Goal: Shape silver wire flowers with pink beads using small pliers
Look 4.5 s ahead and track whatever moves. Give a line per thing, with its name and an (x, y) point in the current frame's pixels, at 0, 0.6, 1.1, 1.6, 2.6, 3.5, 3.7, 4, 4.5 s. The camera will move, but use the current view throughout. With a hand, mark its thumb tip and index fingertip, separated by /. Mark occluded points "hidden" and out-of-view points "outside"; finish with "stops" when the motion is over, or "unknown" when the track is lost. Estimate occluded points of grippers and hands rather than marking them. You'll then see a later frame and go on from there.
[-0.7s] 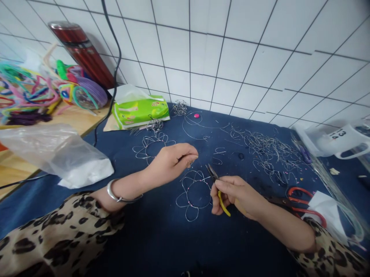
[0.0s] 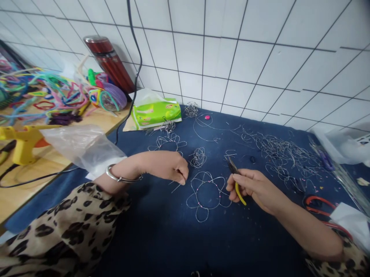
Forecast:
U-shaped silver wire piece: hidden hidden hidden (202, 135) (184, 182) stops
left hand: (184, 181)/(183, 185) (200, 147)/(201, 147) (198, 139)/(201, 139) (196, 134)/(202, 136) (197, 151)/(195, 151) (197, 145)/(198, 146) (198, 142)/(199, 143) stops

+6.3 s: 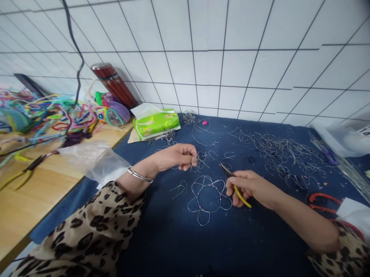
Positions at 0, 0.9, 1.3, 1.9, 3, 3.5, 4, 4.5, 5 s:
left hand: (195, 162)/(196, 162) (189, 153)/(192, 153) (194, 154)/(194, 155) (182, 170)/(188, 173) (197, 153)/(198, 155) (206, 147)/(207, 148) (201, 170)/(201, 170) (205, 156)/(206, 157) (205, 153)/(206, 155)

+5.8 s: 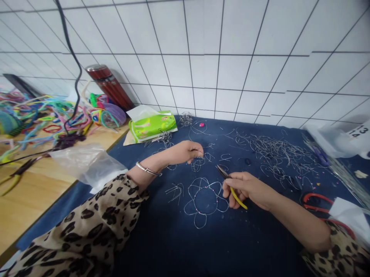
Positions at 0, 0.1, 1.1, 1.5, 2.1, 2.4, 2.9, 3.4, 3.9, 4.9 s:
yellow-handled pliers: (230, 185) (230, 185) (227, 173) (224, 177) (250, 160) (235, 169) (236, 173) stops
U-shaped silver wire piece: hidden hidden (214, 168) (214, 172) (188, 183) (178, 192) stops
left hand: (202, 155)/(201, 159) (202, 156)/(201, 160) (213, 170)/(209, 172) (213, 169)/(211, 173) (189, 179)/(187, 180) (178, 187)/(180, 189) (204, 154)/(205, 153) (207, 155)/(207, 156) (206, 152)/(211, 153) (213, 148)/(216, 148)
right hand: (226, 181)/(227, 192) (226, 180)/(226, 191) (222, 175)/(220, 181) (220, 175)/(217, 180) (246, 156)/(242, 163) (233, 166)/(229, 173) (232, 172)/(229, 178) stops

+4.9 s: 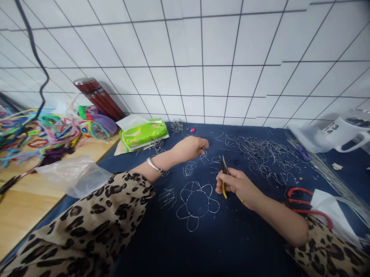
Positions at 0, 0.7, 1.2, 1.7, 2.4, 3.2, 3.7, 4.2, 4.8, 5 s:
yellow-handled pliers: (224, 175) (224, 174) (224, 174) (224, 174) (181, 172) (216, 157) (217, 163) (207, 182) (215, 180) (219, 181)
small bunch of bent wire pieces: (191, 167) (191, 167) (191, 167) (191, 167) (201, 166) (211, 164) (216, 158) (219, 158) stops
left hand: (202, 151)/(206, 151) (198, 158)/(198, 161) (203, 157)/(202, 156) (199, 147)/(200, 148) (161, 192)/(164, 196) (162, 192)/(165, 196) (163, 193)/(167, 197) (161, 188)/(166, 191) (184, 185)/(186, 187) (184, 183)/(185, 185)
right hand: (221, 174)/(219, 179) (220, 174)/(218, 179) (221, 174)/(218, 179) (220, 174)/(219, 179) (183, 178)/(180, 173) (212, 163)/(211, 160) (216, 166)/(213, 166) (209, 187)/(206, 187) (213, 186)/(213, 185) (215, 188)/(214, 186)

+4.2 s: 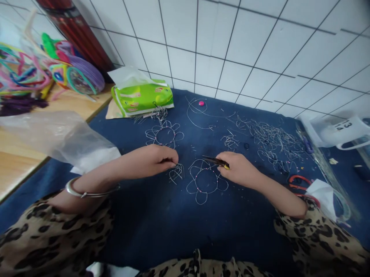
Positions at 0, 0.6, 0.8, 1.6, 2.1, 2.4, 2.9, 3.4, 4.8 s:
yellow-handled pliers: (220, 162) (230, 161) (236, 163) (226, 149) (229, 149) (231, 147) (230, 148) (232, 145) (233, 143)
left hand: (173, 163)/(177, 167) (195, 162)/(196, 164) (195, 160)/(195, 162) (212, 152)/(217, 154) (215, 156)/(214, 157) (220, 153)/(217, 153) (218, 153)/(217, 153) (172, 166)/(178, 162) (201, 139)/(202, 142)
right hand: (222, 168)/(218, 167) (228, 167)/(226, 166) (232, 169)/(229, 167) (220, 156)/(221, 157) (223, 153)/(223, 155) (224, 150)/(224, 152) (223, 151)/(222, 152) (226, 145)/(225, 146) (228, 143)/(227, 145)

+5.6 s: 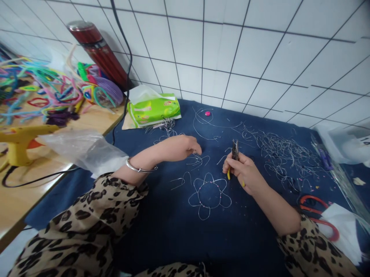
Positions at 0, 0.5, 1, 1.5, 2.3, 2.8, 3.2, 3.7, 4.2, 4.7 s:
yellow-handled pliers: (234, 158) (234, 159) (234, 160) (235, 160) (243, 161) (241, 170) (245, 181) (248, 176) (243, 170) (248, 172)
U-shaped silver wire piece: hidden hidden hidden hidden (206, 161) (206, 161) (206, 161) (215, 162) (224, 166) (228, 183)
left hand: (194, 151)/(202, 156) (187, 155)/(193, 160) (182, 175)/(186, 179) (193, 166)/(196, 165) (199, 154)/(200, 156) (196, 154)/(198, 157) (190, 152)/(193, 156) (206, 155)/(212, 158) (221, 172)/(222, 173) (231, 179)/(225, 178)
right hand: (229, 159)/(228, 160) (229, 159)/(228, 161) (229, 160)/(229, 161) (230, 161)/(229, 162) (241, 164)/(243, 165) (239, 168)/(232, 169) (242, 182)/(237, 182) (240, 177)/(240, 179) (233, 176)/(233, 176) (238, 174)/(237, 176)

